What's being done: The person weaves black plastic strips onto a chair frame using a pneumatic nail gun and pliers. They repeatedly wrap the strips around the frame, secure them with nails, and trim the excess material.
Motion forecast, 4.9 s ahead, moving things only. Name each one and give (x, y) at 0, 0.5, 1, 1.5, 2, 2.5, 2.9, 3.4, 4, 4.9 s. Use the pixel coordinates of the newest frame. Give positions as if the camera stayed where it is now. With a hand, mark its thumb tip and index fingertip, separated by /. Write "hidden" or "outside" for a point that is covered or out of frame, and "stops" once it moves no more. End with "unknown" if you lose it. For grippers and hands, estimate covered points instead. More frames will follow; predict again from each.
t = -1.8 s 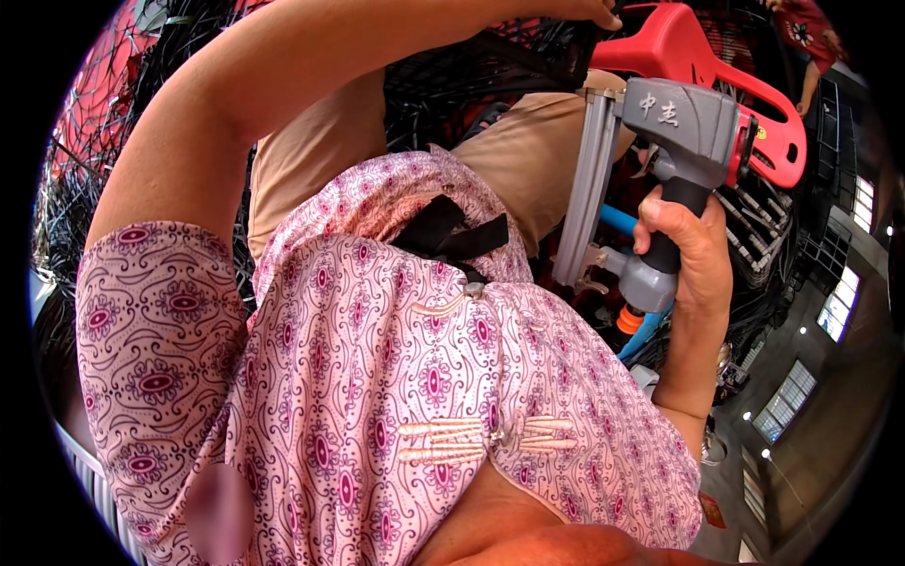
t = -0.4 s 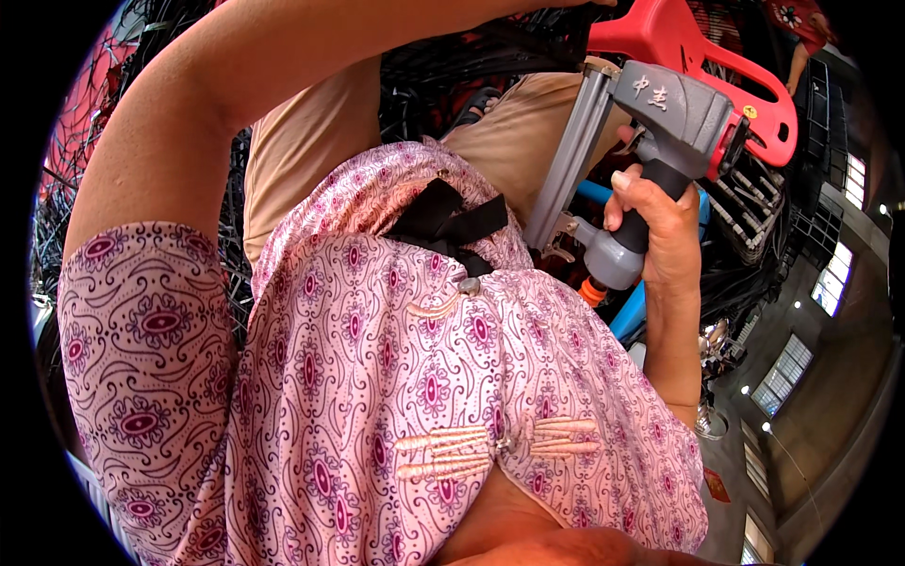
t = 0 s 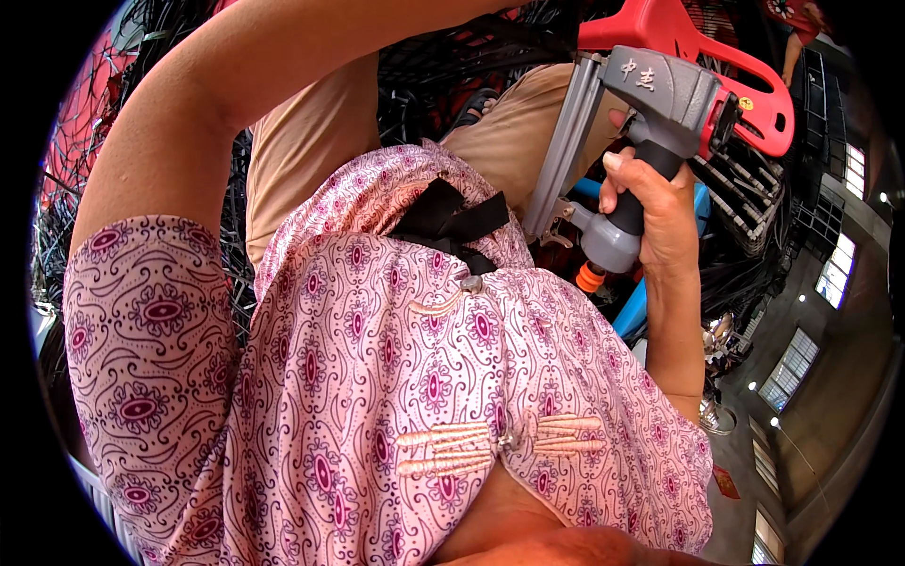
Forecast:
gray pneumatic nail gun: (641, 141) (652, 133) (713, 103) (639, 40) (660, 49) stops
pink-handled cutting pliers: hidden hidden hidden (693, 273) (693, 273) (693, 273) (697, 265) (762, 251) (717, 227) (648, 163)
black woven chair frame: (460, 50) (453, 36) outside outside outside outside outside outside outside (474, 33)
black plastic strip: hidden hidden outside (601, 19) (599, 69) (604, 170) (568, 166) hidden hidden (561, 8)
left hand: outside outside outside (587, 17)/(589, 12) (599, 57)/(593, 59) (588, 113)/(594, 109) (566, 93)/(583, 87) (707, 252)/(756, 193) (683, 216)/(701, 137) (577, 20)/outside
right hand: (610, 156)/(609, 123) (632, 149)/(623, 121) (728, 115)/(716, 88) (633, 50)/(656, 46) (664, 96)/(679, 99) (683, 256)/(692, 262) (693, 270)/(695, 271) (734, 275)/(740, 261) (708, 260)/(672, 167) (601, 163)/(625, 120)

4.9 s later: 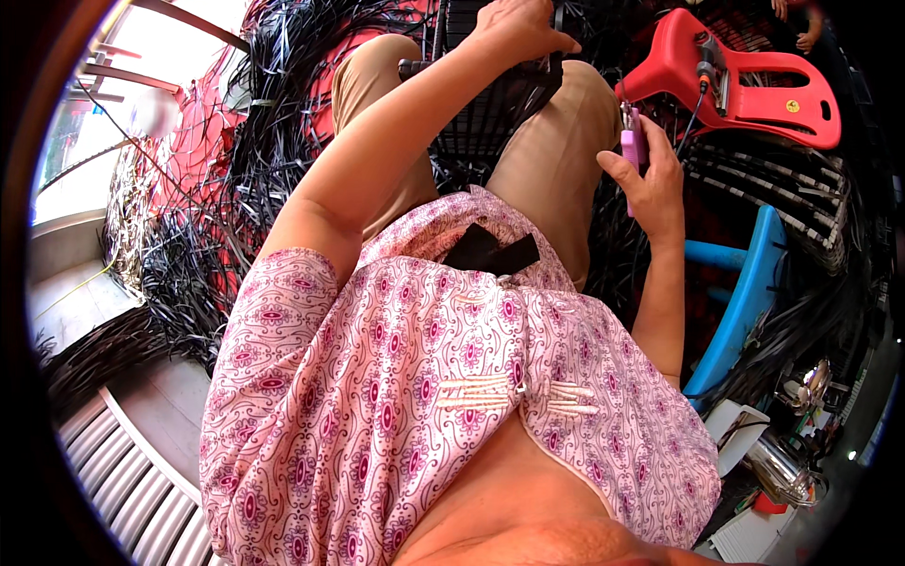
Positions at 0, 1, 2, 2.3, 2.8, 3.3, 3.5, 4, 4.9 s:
pink-handled cutting pliers: (631, 137) (599, 96) (784, 287) (768, 310) stops
black woven chair frame: (488, 71) (487, 57) outside stops
black plastic strip: (556, 35) (588, 18) (389, 38) (509, 110) (541, 183) (615, 156) (642, 142) (613, 124) (597, 109)
left hand: (570, 42)/(538, 15) (589, 47)/(571, 45) outside (488, 114)/(490, 122) (526, 195)/(517, 189) (471, 102)/(467, 99) (427, 58)/(424, 54) (441, 73)/(436, 61) (441, 77)/(443, 67)
right hand: (604, 154)/(633, 117) (608, 117)/(607, 78) (776, 263)/(793, 286) (786, 258)/(811, 282) (556, 193)/(545, 167) (621, 164)/(616, 152) (630, 142)/(622, 134) (599, 140)/(591, 134) (587, 138)/(577, 133)

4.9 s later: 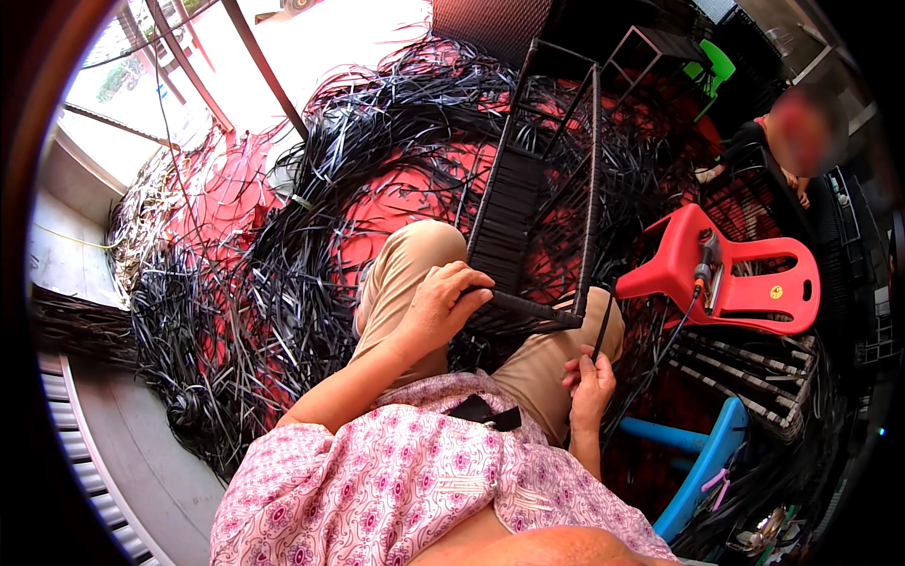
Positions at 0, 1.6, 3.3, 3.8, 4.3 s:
black woven chair frame: (530, 212) (539, 231) (565, 226) (565, 232) (569, 247)
black plastic strip: (601, 330) (607, 171) hidden hidden hidden
left hand: (486, 295)/(489, 284) (547, 286)/(547, 287) (548, 152)/(552, 156) (591, 307)/(590, 300) (567, 284)/(554, 255)
right hand: (586, 355)/(579, 348) (589, 187)/(607, 182) (642, 122)/(648, 106) (578, 297)/(590, 283) (577, 290)/(587, 285)

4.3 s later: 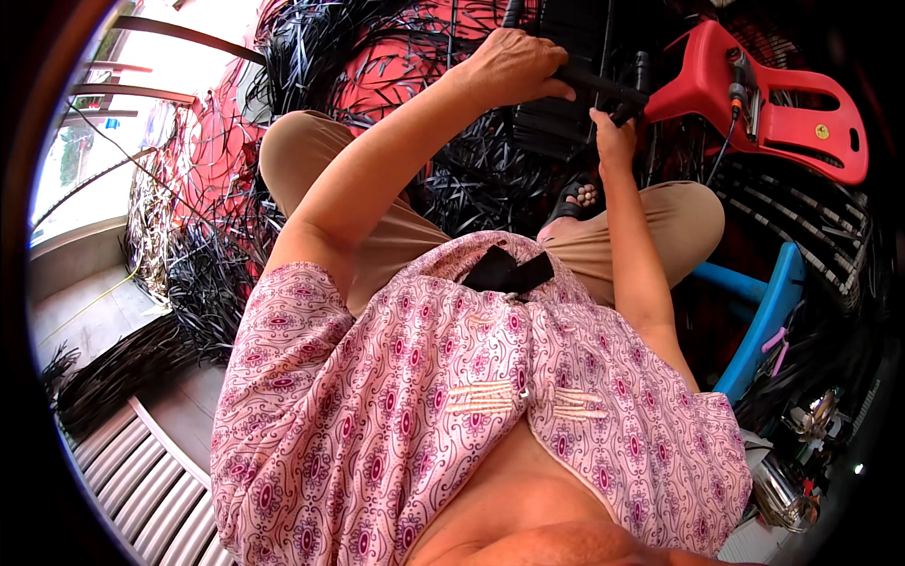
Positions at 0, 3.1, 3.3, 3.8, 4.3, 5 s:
black woven chair frame: (573, 64) (502, 148) (514, 147) (532, 167) (511, 153) (526, 118)
left hand: (574, 96)/(549, 67) (574, 6)/outside (567, 85)/(525, 58) (512, 168)/(504, 154) (492, 193)/(481, 184) (504, 153)/(486, 151)
right hand: (594, 108)/(605, 103) (480, 206)/(475, 209) (479, 191)/(474, 196) (468, 218)/(463, 215) (431, 254)/(428, 237) (529, 170)/(542, 140)

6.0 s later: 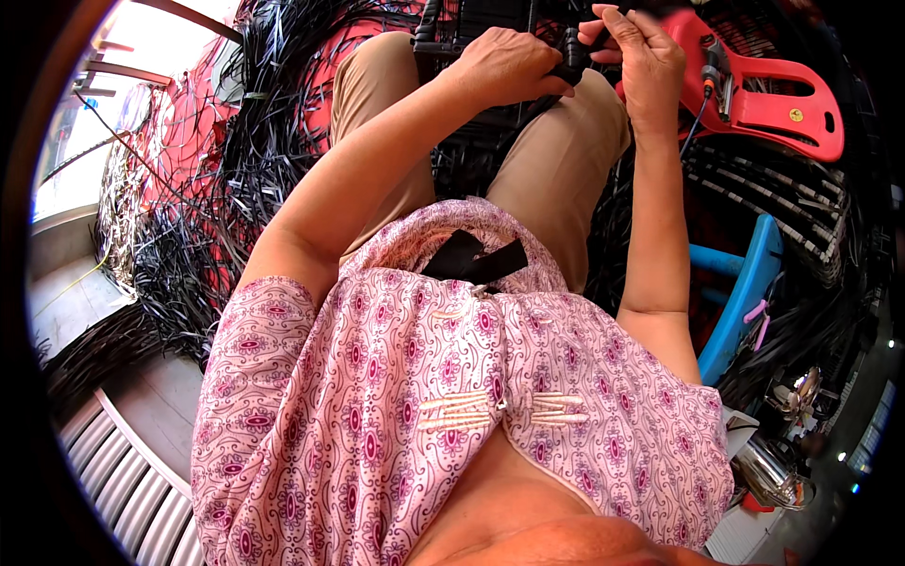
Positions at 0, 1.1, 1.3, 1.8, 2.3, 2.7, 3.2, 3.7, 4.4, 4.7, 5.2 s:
black woven chair frame: (495, 57) (499, 63) (499, 60) (504, 64) (503, 75) (491, 69) (499, 58) (497, 76) (489, 90) (495, 79) (497, 87)
black plastic strip: (597, 45) hidden hidden (556, 52) (540, 65) (555, 64) (577, 64) (601, 66) (556, 93) (542, 93) (592, 109)
left hand: (569, 94)/(532, 70) (576, 96)/(536, 75) (574, 99)/(539, 78) (580, 116)/(544, 92) (582, 121)/(549, 96) (562, 88)/(561, 62) (559, 94)/(566, 67) (552, 90)/(561, 63) (541, 86)/(547, 77) (548, 85)/(557, 72) (550, 86)/(559, 64)
right hand: (610, 7)/(596, 20) outside outside outside (498, 47)/(493, 51) (497, 31)/(492, 38) (484, 38)/(481, 53) (646, 31)/(640, 32) (554, 113)/(566, 82) (549, 118)/(542, 101) (576, 108)/(559, 123)

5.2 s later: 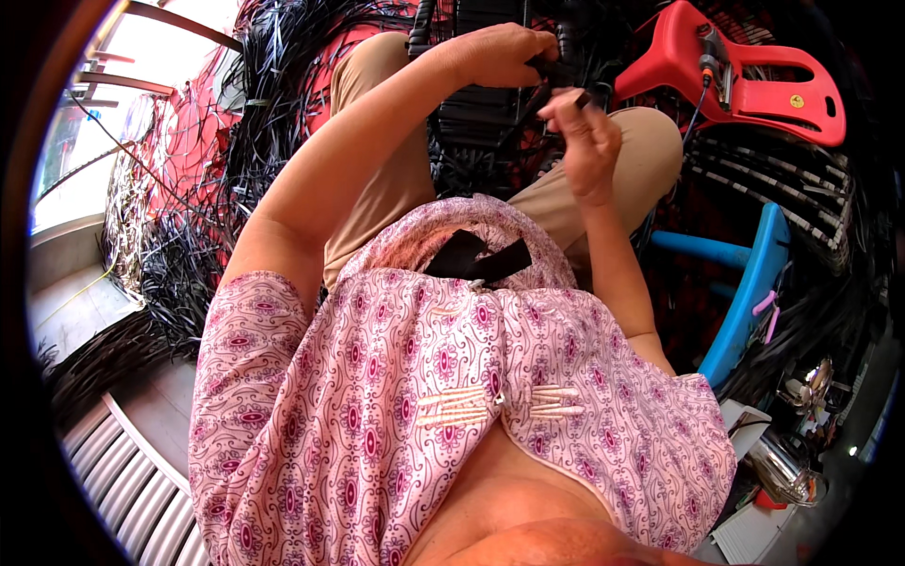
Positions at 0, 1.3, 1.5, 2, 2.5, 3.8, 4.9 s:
black woven chair frame: (488, 85) (487, 64) (489, 62) (484, 68) (469, 102) (485, 78) (494, 67)
black plastic strip: (580, 99) hidden hidden (567, 46) (561, 80) (586, 146) (635, 98)
left hand: (540, 81)/(548, 60) (551, 86)/(551, 54) (547, 86)/(554, 59) (539, 82)/(542, 55) (527, 68)/(523, 42) (546, 84)/(552, 30) (589, 164)/(576, 150)
right hand: (563, 99)/(548, 116) (527, 32)/(515, 42) (529, 56)/(515, 62) (597, 14)/(590, 20) (571, 80)/(569, 81) (548, 82)/(566, 89) (660, 107)/(623, 84)

